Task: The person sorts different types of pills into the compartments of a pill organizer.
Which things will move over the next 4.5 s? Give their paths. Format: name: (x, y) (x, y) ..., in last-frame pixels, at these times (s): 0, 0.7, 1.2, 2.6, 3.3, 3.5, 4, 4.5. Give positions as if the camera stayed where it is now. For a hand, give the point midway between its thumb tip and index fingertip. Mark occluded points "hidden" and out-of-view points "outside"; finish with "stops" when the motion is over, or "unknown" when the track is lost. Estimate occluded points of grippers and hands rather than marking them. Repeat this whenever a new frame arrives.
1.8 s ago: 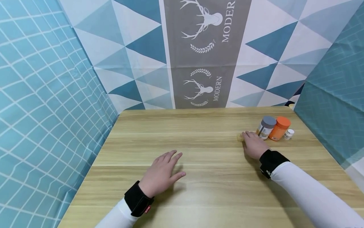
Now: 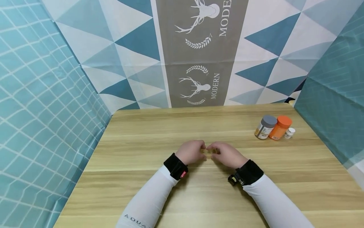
gray pill bottle with white label: (264, 130) (264, 130) (264, 130) (262, 131) (245, 132) (230, 140) (216, 155) (216, 158)
gray bottle cap with orange inside: (269, 121) (269, 121) (269, 121) (269, 120) (252, 122) (236, 129) (218, 142) (220, 145)
left hand: (203, 156) (201, 143) (202, 145) (189, 126) (196, 134) (208, 141) (215, 150) (217, 156)
right hand: (206, 154) (207, 154) (206, 154) (265, 118) (247, 121) (229, 128) (210, 143) (211, 147)

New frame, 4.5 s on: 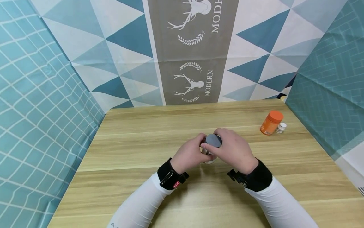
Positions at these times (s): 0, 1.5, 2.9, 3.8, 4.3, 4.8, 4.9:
gray pill bottle with white label: (210, 154) (206, 156) (205, 156) (205, 153) (205, 152) (203, 149) (202, 147)
gray bottle cap with orange inside: (213, 141) (208, 145) (208, 144) (225, 138) (220, 137) stops
left hand: (211, 152) (207, 151) (203, 154) (204, 155) (203, 154) (203, 149) (202, 148)
right hand: (205, 143) (202, 145) (201, 146) (231, 134) (220, 138) (222, 143) (221, 142)

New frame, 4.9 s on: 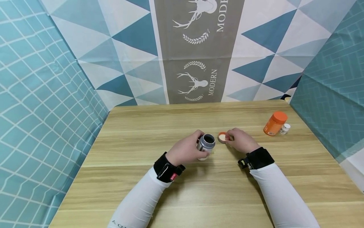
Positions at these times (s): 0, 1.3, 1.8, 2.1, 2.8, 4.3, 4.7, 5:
gray pill bottle with white label: (205, 146) (192, 144) (192, 145) (194, 146) (195, 145) (201, 144) stops
left hand: (205, 147) (190, 146) (191, 146) (191, 146) (192, 146) (194, 144) stops
right hand: (224, 141) (203, 151) stops

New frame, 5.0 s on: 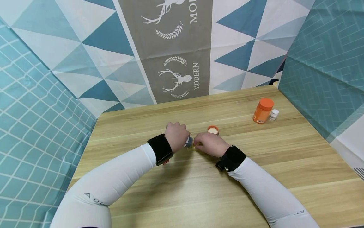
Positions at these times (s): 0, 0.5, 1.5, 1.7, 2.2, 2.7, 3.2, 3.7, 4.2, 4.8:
gray pill bottle with white label: (188, 141) (188, 141) (188, 141) (186, 141) (182, 143) stops
left hand: (179, 141) (178, 141) (180, 141) (178, 142) (176, 144) stops

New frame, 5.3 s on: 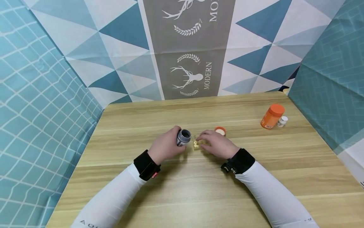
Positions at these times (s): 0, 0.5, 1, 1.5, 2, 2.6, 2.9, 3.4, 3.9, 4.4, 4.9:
gray pill bottle with white label: (183, 138) (184, 148) (185, 151) stops
left hand: (180, 141) (182, 151) (184, 155) stops

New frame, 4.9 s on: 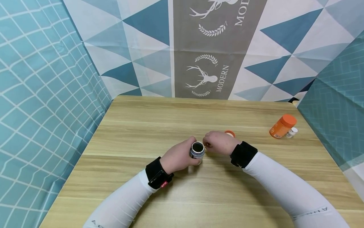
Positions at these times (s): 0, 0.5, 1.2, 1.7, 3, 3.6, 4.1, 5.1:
gray pill bottle with white label: (197, 151) (197, 152) (197, 152) (201, 155) (213, 162) (212, 165) stops
gray bottle cap with orange inside: (230, 134) (230, 134) (230, 134) (229, 136) (220, 154) (217, 156) (215, 160) (216, 159)
left hand: (196, 156) (196, 156) (196, 156) (201, 160) (214, 164) (214, 165) (217, 162) (216, 162)
right hand: (205, 147) (199, 140) (198, 145) (222, 131) (217, 160) (209, 158) (211, 161) (211, 161)

